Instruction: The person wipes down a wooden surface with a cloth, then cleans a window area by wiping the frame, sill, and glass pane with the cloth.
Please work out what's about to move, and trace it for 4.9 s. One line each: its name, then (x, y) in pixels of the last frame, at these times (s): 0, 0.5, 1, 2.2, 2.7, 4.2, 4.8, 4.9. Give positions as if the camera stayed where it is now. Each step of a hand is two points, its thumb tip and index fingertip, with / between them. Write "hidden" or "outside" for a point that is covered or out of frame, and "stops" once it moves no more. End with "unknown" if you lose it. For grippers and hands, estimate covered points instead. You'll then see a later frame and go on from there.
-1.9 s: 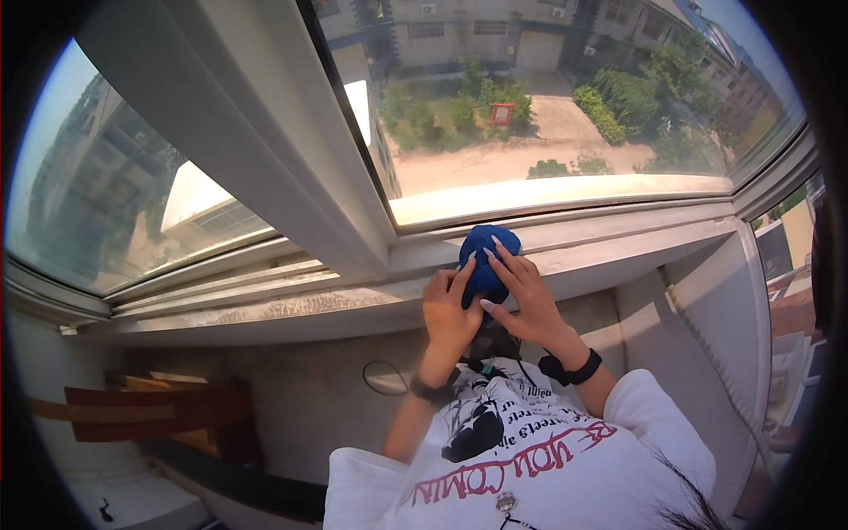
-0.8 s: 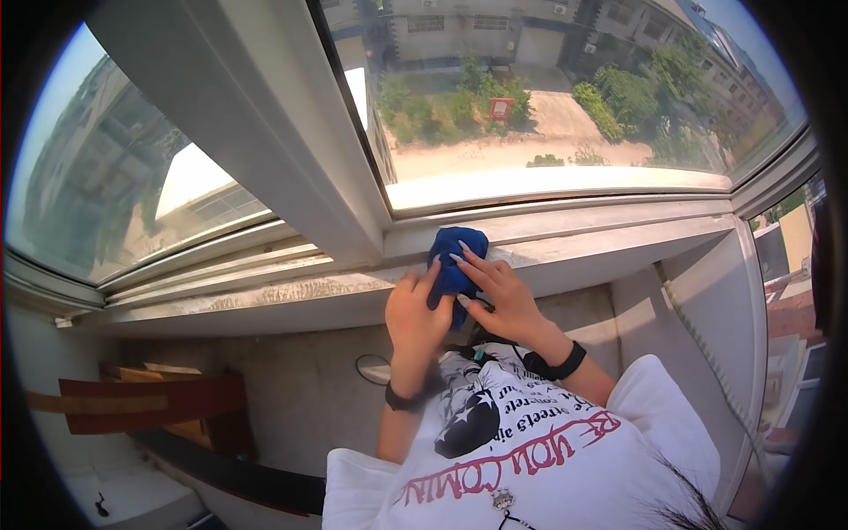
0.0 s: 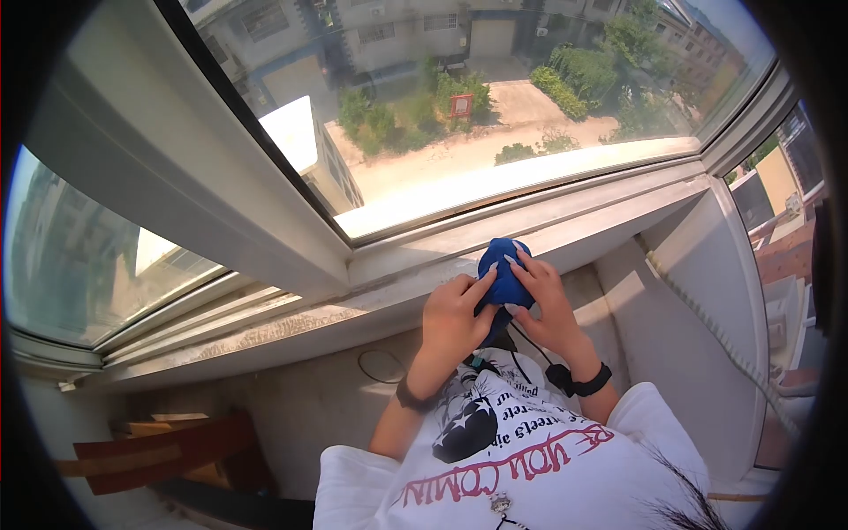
blue cloth: (505, 272) (459, 23) (402, 137) (520, 64) (574, 15) (683, 71) (608, 169) (608, 174)

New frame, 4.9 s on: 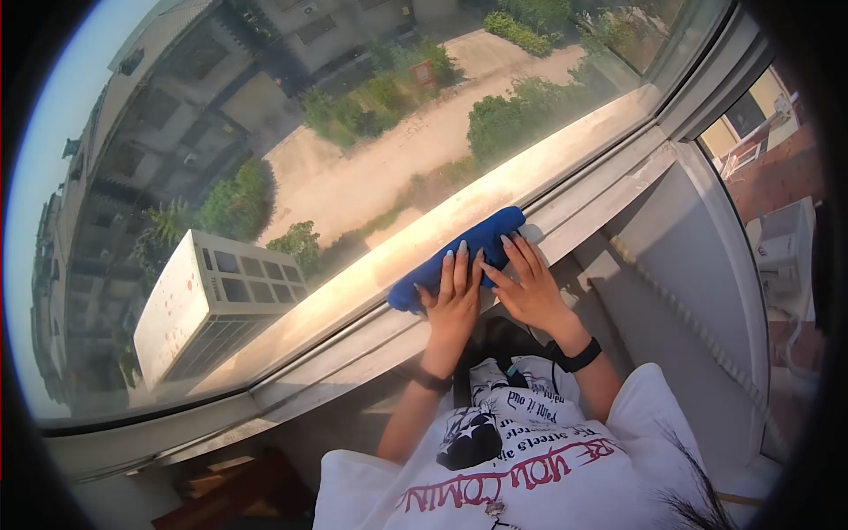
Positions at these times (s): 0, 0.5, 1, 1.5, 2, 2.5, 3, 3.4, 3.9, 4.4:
blue cloth: (457, 258) (483, 237) (688, 26) (622, 131) (671, 90) (701, 49) (654, 140) (653, 134) (546, 216) (408, 331)
left hand: (464, 276)/(473, 250) (499, 232)/(514, 218) unknown
right hand: (500, 286)/(485, 265) (523, 268)/(515, 250) (678, 66)/(712, 51) (625, 159)/(631, 125) (672, 110)/(676, 83) (706, 94)/(713, 80) (668, 167)/(674, 150) (668, 156)/(673, 129) (586, 228)/(583, 196) (454, 337)/(427, 321)

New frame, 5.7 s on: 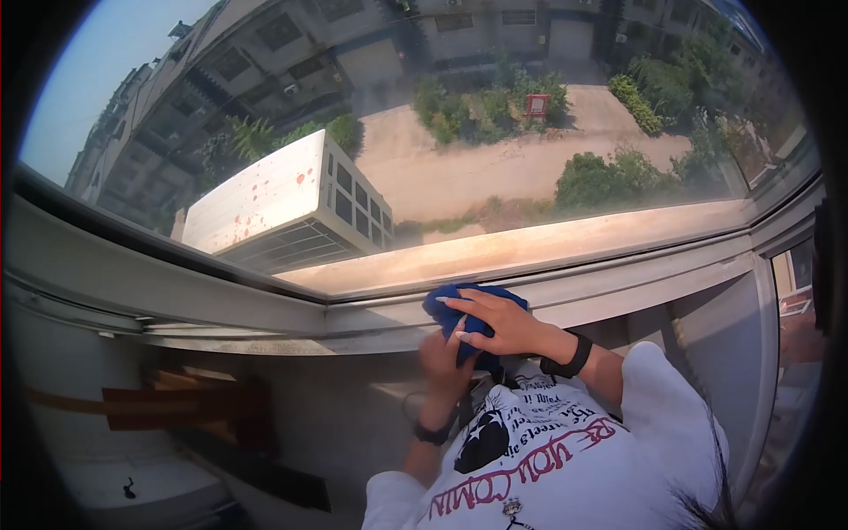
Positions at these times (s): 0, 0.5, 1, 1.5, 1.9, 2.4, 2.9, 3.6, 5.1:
blue cloth: (470, 313) (365, 325) (392, 326) (353, 333) (375, 338) (349, 334) (391, 328) (356, 331) (358, 336)
left hand: (478, 347)/(461, 325) (371, 359)/(352, 345) (390, 360)/(373, 339) (345, 360)/(335, 338) (369, 366)/(366, 338) (340, 365)/(337, 337) (389, 363)/(392, 332) (352, 363)/(344, 331) (332, 364)/(324, 348)
right hand: (466, 338)/(450, 300) (349, 355)/(328, 321) (371, 348)/(359, 314) (330, 351)/(323, 313) (365, 351)/(363, 317) (340, 356)/(331, 321) (392, 349)/(382, 313) (348, 348)/(333, 315) (372, 352)/(358, 333)

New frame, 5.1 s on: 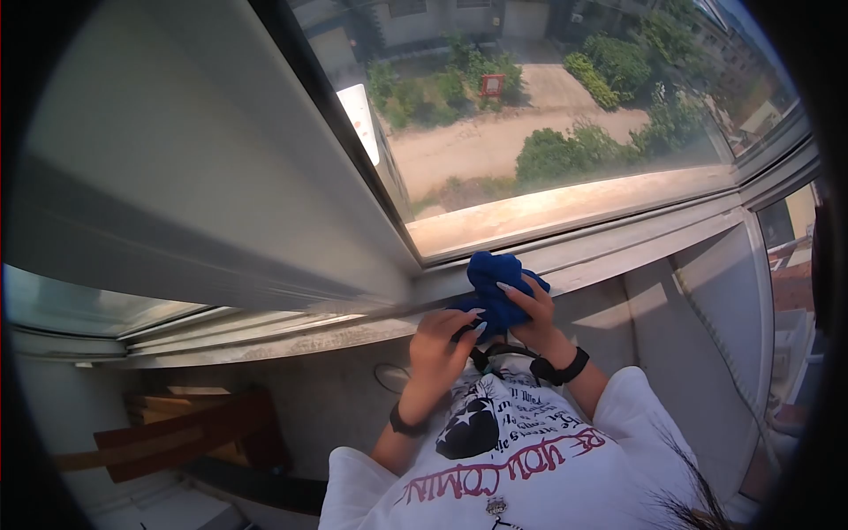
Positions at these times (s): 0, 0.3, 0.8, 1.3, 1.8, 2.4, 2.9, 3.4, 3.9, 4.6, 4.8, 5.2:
blue cloth: (500, 291) (484, 317) (474, 306) (398, 289) (363, 249) (410, 299) (317, 276) (401, 308) (375, 329) (286, 320) (327, 313) (302, 321)
left hand: (473, 332)/(471, 312) (460, 368)/(456, 333) (416, 385)/(396, 403) (409, 358)/(388, 362) (338, 372)/(297, 393) (379, 343)/(363, 342) (280, 364)/(202, 332) (375, 333)/(338, 321) (340, 342)/(321, 341) (281, 349)/(278, 337) (319, 345)/(314, 327) (296, 353)/(291, 345)
right hand: (497, 312)/(500, 288) (474, 339)/(493, 289) (496, 341)/(467, 233) (382, 339)/(378, 289) (356, 329)/(348, 275) (386, 336)/(382, 297) (316, 321)/(312, 273) (400, 332)/(387, 316) (370, 349)/(354, 332) (284, 349)/(257, 325) (325, 343)/(301, 315) (294, 351)/(269, 331)

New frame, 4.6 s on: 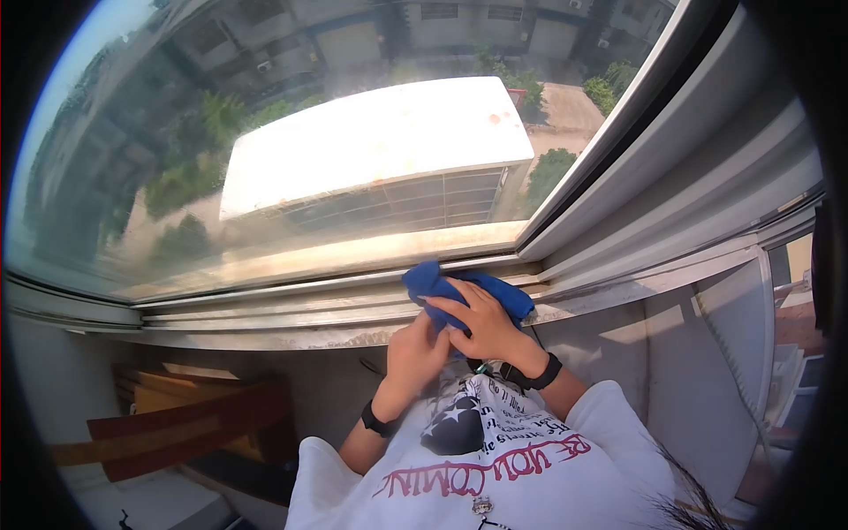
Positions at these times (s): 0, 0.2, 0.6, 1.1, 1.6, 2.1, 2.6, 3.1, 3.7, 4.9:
blue cloth: (464, 295) (512, 291) (477, 299) (324, 316) (243, 327) (187, 325) (129, 330) (93, 316) (66, 303) (77, 283)
left hand: (447, 330)/(440, 317) (495, 325)/(487, 306) (456, 336)/(446, 327) (312, 354)/(305, 355) (240, 358)/(239, 358) (190, 355)/(189, 351) (152, 365)/(131, 349) (108, 336)/(92, 327) (93, 334)/(73, 323) (92, 294)/(75, 277)
right hand: (453, 329)/(432, 299) (501, 323)/(488, 291) (461, 332)/(438, 307) (306, 356)/(282, 332) (230, 352)/(214, 340) (181, 350)/(164, 342) (134, 339)/(119, 336) (102, 330)/(85, 310) (74, 336)/(54, 309) (85, 297)/(65, 287)

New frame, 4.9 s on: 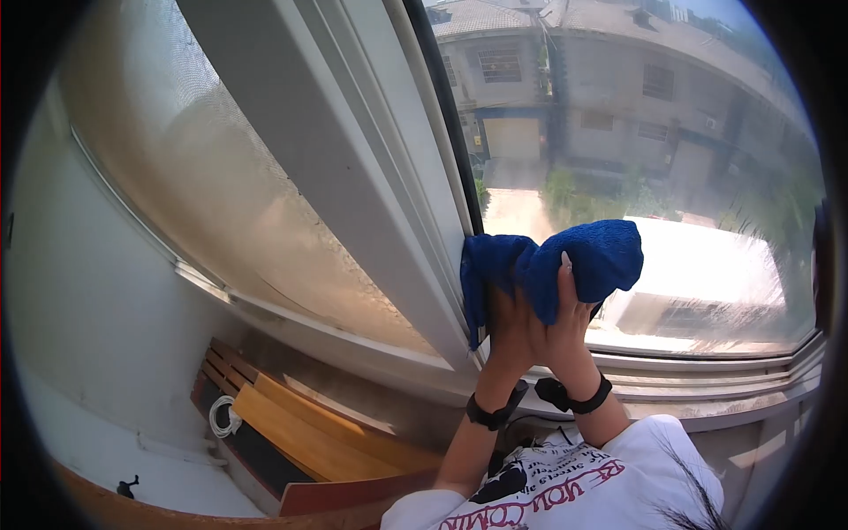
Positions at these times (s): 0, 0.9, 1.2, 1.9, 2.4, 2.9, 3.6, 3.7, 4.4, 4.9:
blue cloth: (546, 269) (641, 333) (756, 341) (791, 330) (663, 212) (615, 259) hidden hidden hidden (611, 32)
left hand: (562, 305)/(524, 254) (641, 368)/(632, 338) (739, 372)/(748, 342) (763, 366)/(785, 340) (654, 321)/(634, 289) (631, 308)/(588, 280) unknown
right hand: (534, 299)/(560, 261) (648, 369)/(671, 344) (758, 358)/(780, 338) (795, 341)/(810, 333) (635, 277)/(643, 259) (602, 306)/(602, 296) unknown

